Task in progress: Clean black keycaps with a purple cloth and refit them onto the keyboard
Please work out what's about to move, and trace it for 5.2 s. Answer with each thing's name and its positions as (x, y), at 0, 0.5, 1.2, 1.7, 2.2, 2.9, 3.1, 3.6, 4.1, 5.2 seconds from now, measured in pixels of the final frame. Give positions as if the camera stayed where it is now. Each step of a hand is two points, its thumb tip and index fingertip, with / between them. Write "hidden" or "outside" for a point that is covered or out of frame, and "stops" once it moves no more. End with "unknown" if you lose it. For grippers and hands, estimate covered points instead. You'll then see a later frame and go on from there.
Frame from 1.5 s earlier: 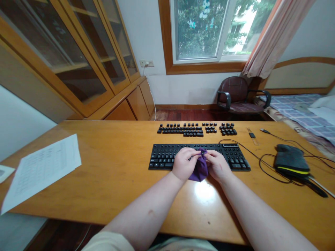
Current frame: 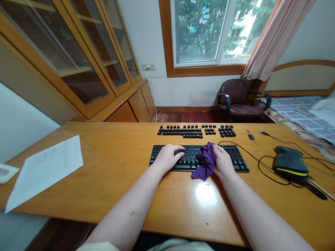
purple cloth: (205, 161) (205, 161) (205, 161) (205, 161) (205, 162) (208, 158) (211, 153) (207, 164) (208, 163) (200, 165)
black keycap: (185, 137) (185, 137) (185, 137) (185, 137) (185, 137) (185, 137) (185, 137) (183, 136) (185, 136) (197, 153)
left hand: (183, 154)/(185, 150) (182, 156)/(184, 154) (184, 159)/(185, 156) (183, 158)/(184, 157) (182, 158)/(182, 158) (190, 173)/(190, 158) (187, 170)/(187, 157) (182, 139)/(182, 137) (184, 138)/(184, 136) (196, 155)/(197, 152)
right hand: (212, 146)/(211, 147) (212, 146)/(211, 145) (212, 146)/(210, 146) (211, 146)/(210, 146) (212, 146)/(210, 146) (219, 144)/(217, 142) (222, 138)/(216, 136) (206, 152)/(206, 149) (204, 157)/(206, 157) (202, 156)/(199, 151)

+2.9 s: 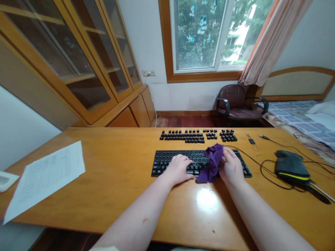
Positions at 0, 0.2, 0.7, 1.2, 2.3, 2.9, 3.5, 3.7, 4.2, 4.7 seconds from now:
purple cloth: (211, 163) (214, 158) (211, 168) (211, 168) (204, 170) (203, 168) (203, 168) (206, 168) (206, 168) (206, 171)
black keycap: (186, 142) (186, 142) (186, 140) (187, 141) (201, 158) (204, 157) (205, 159) (206, 160) (205, 159) hidden
left hand: (194, 179)/(193, 163) (191, 175)/(191, 162) (185, 144)/(185, 142) (187, 142)/(186, 141) (200, 160)/(201, 157) (202, 160)/(204, 157) (202, 162)/(203, 158) (203, 163)/(204, 158) (202, 163)/(202, 158) (203, 164)/(204, 157)
right hand: (222, 149)/(220, 147) (225, 143)/(219, 141) (209, 157)/(209, 154) (208, 162)/(209, 162) (206, 161)/(202, 155) (206, 161)/(203, 155) (207, 162)/(206, 158) (208, 160)/(206, 159) (206, 162)/(204, 156) (205, 160)/(205, 160)

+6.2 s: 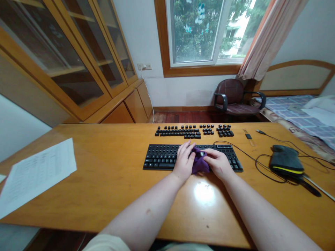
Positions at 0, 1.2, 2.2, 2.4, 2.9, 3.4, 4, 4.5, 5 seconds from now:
left hand: (194, 154)/(197, 145) (202, 161)/(206, 154) (202, 162)/(199, 160) (201, 160)/(200, 159) (201, 162)/(201, 159) (197, 158)/(199, 158) (197, 157)/(199, 154) (197, 159)/(199, 158) (200, 159)/(202, 152)
right hand: (202, 158)/(201, 153) (206, 154)/(205, 149) (203, 164)/(204, 161) (203, 161)/(203, 156) (204, 164)/(205, 160) (203, 162)/(203, 157) (202, 161)/(201, 152) (202, 159)/(200, 154) (203, 160)/(201, 158)

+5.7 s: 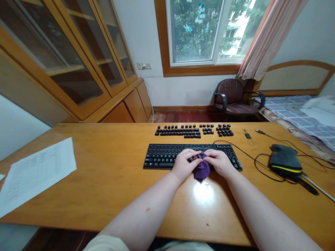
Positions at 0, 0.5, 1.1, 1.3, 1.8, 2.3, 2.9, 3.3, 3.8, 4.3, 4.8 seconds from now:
purple cloth: (202, 168) (203, 166) (203, 163) (205, 159) stops
black keycap: (202, 155) (200, 155) (195, 151) (189, 143) (182, 155) stops
left hand: (201, 160)/(202, 152) (200, 159)/(201, 152) (195, 154)/(196, 148) (188, 147)/(188, 141) (182, 158)/(184, 154) stops
right hand: (203, 158)/(202, 160) (204, 156)/(202, 158) (206, 153)/(205, 155) (208, 151)/(207, 153) stops

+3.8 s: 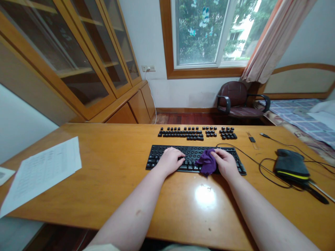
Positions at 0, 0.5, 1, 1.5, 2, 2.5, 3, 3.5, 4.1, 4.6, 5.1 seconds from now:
black keycap: (188, 139) (188, 139) (188, 139) (188, 139) (188, 139) (188, 139) (188, 139) (188, 138) (198, 143) (200, 158) (203, 160)
left hand: (185, 160)/(186, 157) (185, 160)/(185, 158) (185, 159)/(186, 157) (184, 159)/(185, 160) (188, 165)/(186, 156) (188, 173)/(186, 160) (185, 139)/(186, 138) (189, 139)/(187, 139) (198, 147)/(198, 143) (200, 161)/(198, 156) (199, 163)/(202, 160)
right hand: (211, 153)/(210, 154) (211, 153)/(210, 154) (211, 153)/(209, 155) (211, 153)/(210, 155) (212, 153)/(210, 154) (211, 153)/(210, 154) (211, 153)/(210, 155) (211, 153)/(209, 155) (211, 152)/(209, 153) (208, 156)/(206, 155) (204, 158)/(205, 161)

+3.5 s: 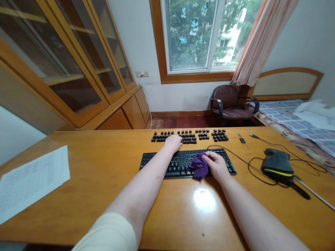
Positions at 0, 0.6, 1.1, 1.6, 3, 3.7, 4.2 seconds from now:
black keycap: (181, 142) (189, 147) (192, 161) (194, 164) (194, 160) (195, 162) (201, 158)
left hand: (182, 143)/(181, 143) (191, 150)/(190, 146) (193, 165)/(191, 160) (192, 166)/(195, 164) (195, 164)/(193, 159) (194, 164)/(193, 161) (200, 170)/(196, 162)
right hand: (202, 157)/(201, 158) (203, 155)/(201, 156) (199, 160)/(198, 159) (196, 162)/(198, 164) unknown

